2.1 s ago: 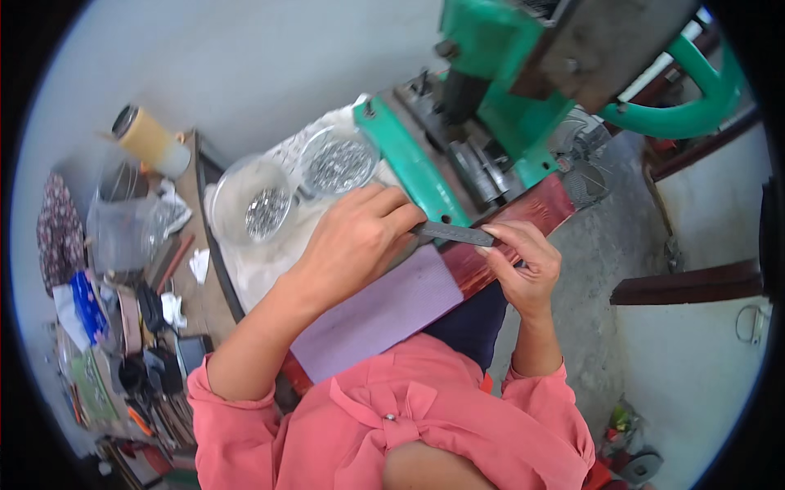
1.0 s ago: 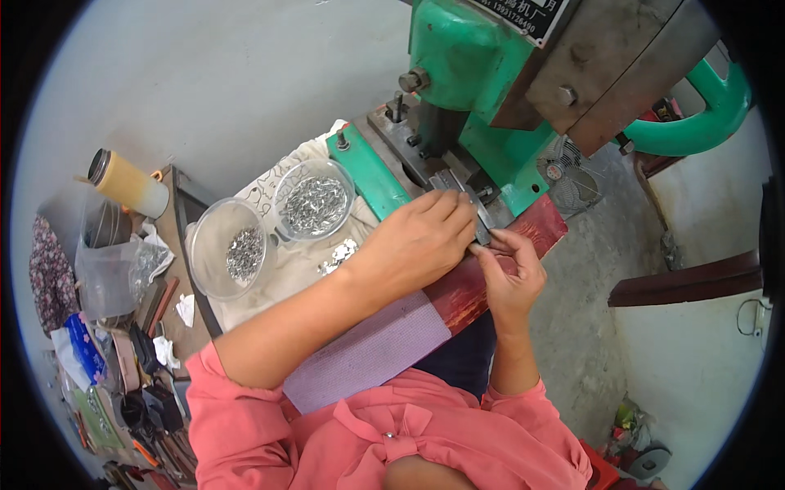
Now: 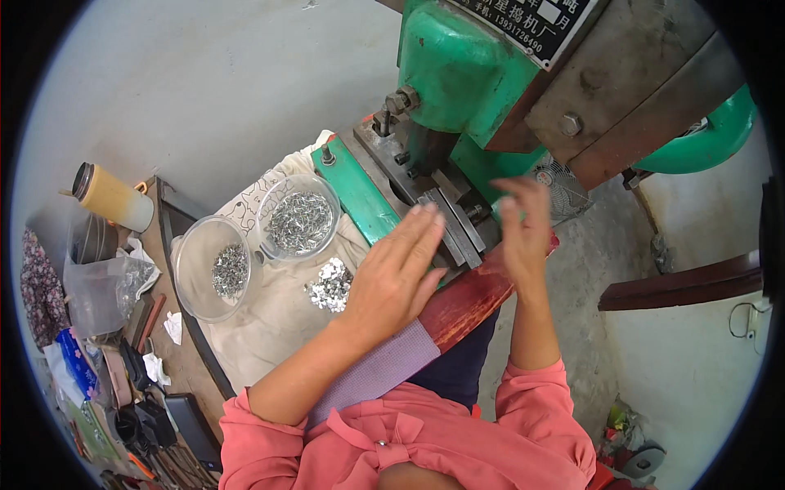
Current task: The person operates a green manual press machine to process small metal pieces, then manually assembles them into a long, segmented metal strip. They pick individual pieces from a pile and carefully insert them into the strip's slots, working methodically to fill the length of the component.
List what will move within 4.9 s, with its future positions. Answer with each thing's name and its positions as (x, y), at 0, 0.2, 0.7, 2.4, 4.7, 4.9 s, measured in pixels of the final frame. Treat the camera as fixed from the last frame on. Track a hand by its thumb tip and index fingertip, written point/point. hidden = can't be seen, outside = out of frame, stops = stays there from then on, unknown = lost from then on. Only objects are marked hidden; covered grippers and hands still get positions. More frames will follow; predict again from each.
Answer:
slotted dark metal bar: (453, 229) (453, 229) (453, 229) (432, 182) (435, 219) (430, 220)
green press handwheel: (704, 137) (704, 137) (701, 140) (709, 146) (692, 127) (669, 180)
sliding steel die holder: (456, 220) (456, 220) (455, 222) (438, 181) (441, 213) (436, 214)
left hand: (436, 273)/(442, 215) (444, 275)/(414, 194) (449, 269)/(416, 194) (434, 210)/(396, 147) (436, 257)/(403, 188) (436, 263)/(391, 184)
right hand: (498, 198)/(498, 186) (674, 186)/(682, 175) (731, 136)/(709, 120) unknown

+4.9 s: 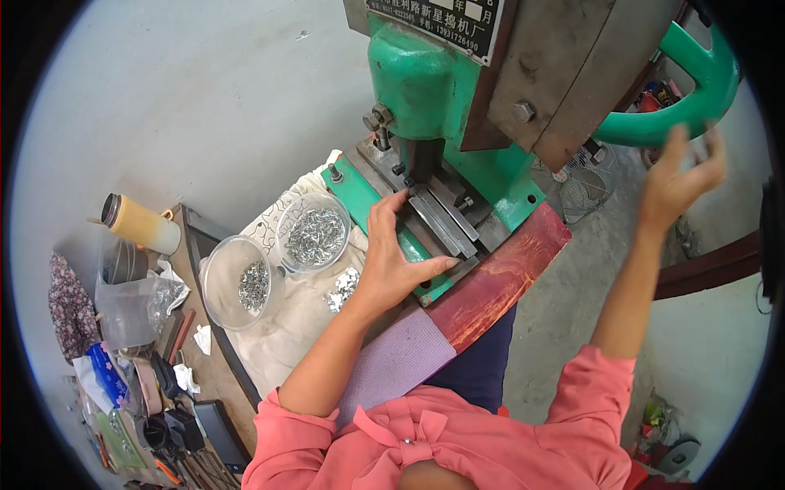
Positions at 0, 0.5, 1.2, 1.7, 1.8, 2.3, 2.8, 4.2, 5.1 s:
slotted dark metal bar: (442, 224) (447, 225) (463, 214) (468, 214) (466, 216) (522, 271) (432, 308) (301, 335) (371, 388)
flat grey metal strip: hidden hidden hidden hidden hidden hidden hidden (401, 347) (442, 324)
sliding steel die holder: (446, 218) (453, 218) (472, 202) (468, 204) (464, 206) (452, 215) stops
left hand: (451, 265)/(402, 193) (448, 250)/(414, 190) (465, 236)/(433, 187) (461, 230)/(432, 188) (455, 230)/(424, 188) (495, 300)/(484, 276) (403, 308)/(403, 308) (314, 367)/(309, 333) (362, 396)/(370, 387)
right hand: (670, 117)/(694, 112) (472, 198)/(473, 197) (488, 194)/(489, 194) (480, 251)/(500, 240) (481, 248)/(498, 239) (541, 298)/(547, 295) (469, 306)/(469, 292) (438, 325)/(441, 309) (462, 301)/(470, 291)

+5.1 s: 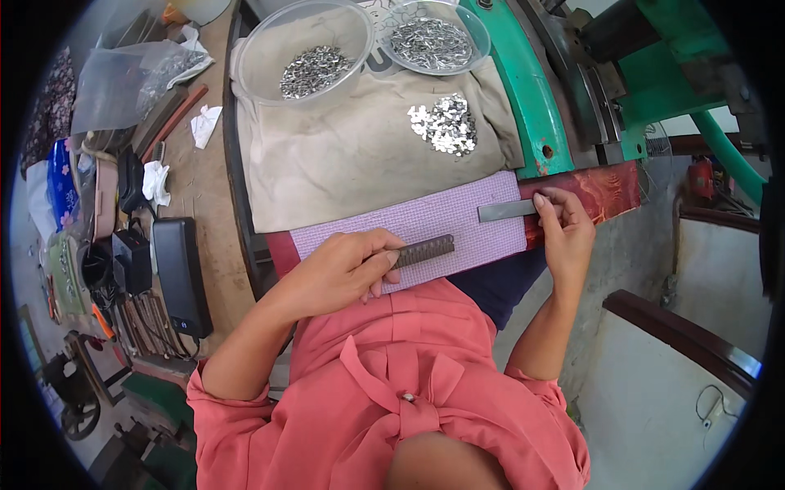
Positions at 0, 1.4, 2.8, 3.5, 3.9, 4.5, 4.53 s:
flat grey metal strip: (515, 208) (494, 198) stops
left hand: (391, 262)/(399, 253) (380, 216)/(372, 210) (398, 150)/(397, 136) (416, 135)/(432, 106) (382, 187)/(406, 148) (364, 186)/(369, 170) (366, 185)/(371, 169)
right hand: (535, 196)/(542, 192) (431, 196)/(441, 192) (431, 126)/(431, 100) (426, 144)/(432, 137) (454, 159)/(447, 137) (439, 172)/(435, 157) (437, 172)/(433, 157)

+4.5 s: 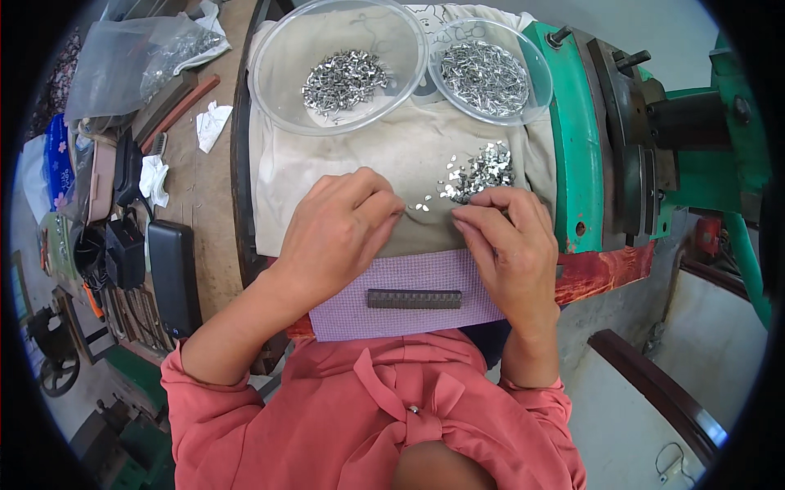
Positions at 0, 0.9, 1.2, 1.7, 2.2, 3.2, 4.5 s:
slotted dark metal bar: (415, 299) (413, 300) (413, 298) (402, 298) (427, 294) (403, 302) (428, 287)
left hand: (384, 221)/(393, 207) (365, 292)/(369, 282) (367, 309)/(369, 300) (373, 311)/(370, 296) (387, 306)/(386, 285) (386, 314)/(383, 293) (391, 301)/(392, 280)
right hand: (463, 224)/(463, 210) (438, 214)/(439, 205) (444, 213)/(448, 203) (406, 295)/(410, 289) (431, 207)/(437, 197) (417, 306)/(414, 296) (434, 240)/(438, 234)

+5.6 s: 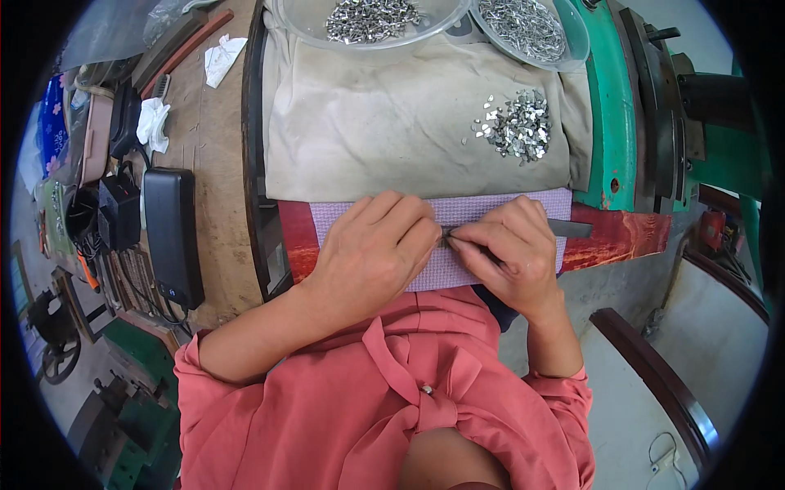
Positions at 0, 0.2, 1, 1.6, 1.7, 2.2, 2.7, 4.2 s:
slotted dark metal bar: (451, 238) (464, 236) (456, 238) (466, 236) stops
left hand: (426, 243)/(426, 232) (424, 245)/(425, 232) (430, 256)/(426, 232) (428, 254)/(426, 226) (428, 254)/(426, 226) (434, 247)/(434, 235) (423, 218)/(423, 206) (398, 182)/(398, 170)
right hand: (459, 240)/(465, 232) (473, 210)/(478, 199) (466, 221)/(469, 210) (491, 151)/(494, 139) (488, 142)/(489, 130) (488, 149)/(489, 136) (479, 163)/(484, 152) (488, 227)/(494, 217)

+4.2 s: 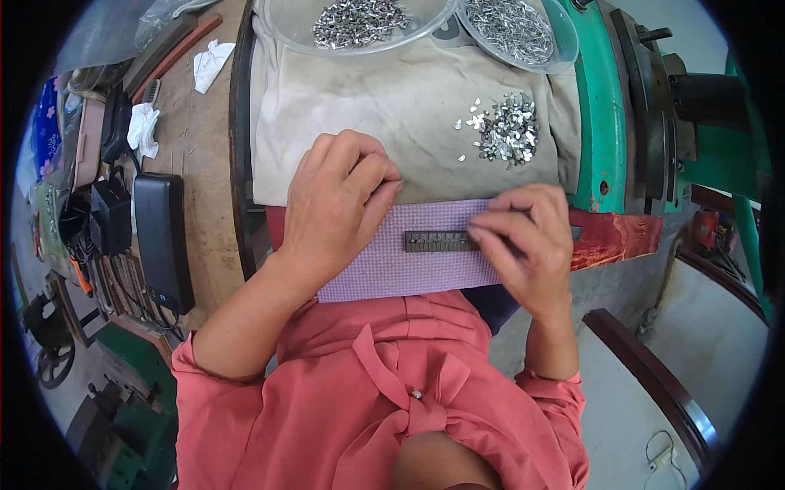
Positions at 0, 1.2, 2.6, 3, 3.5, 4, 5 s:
left hand: (385, 187)/(385, 175) (422, 254)/(430, 240) (394, 175)/(411, 162) (398, 176)/(400, 165) (395, 176)/(397, 165) (414, 224)/(419, 212) (416, 245)/(417, 234)
right hand: (476, 231)/(482, 221) (465, 244)/(473, 233) (465, 160)/(472, 152) (485, 233)/(487, 220) (486, 168)/(490, 155) (460, 131)/(467, 125) (474, 143)/(480, 134)

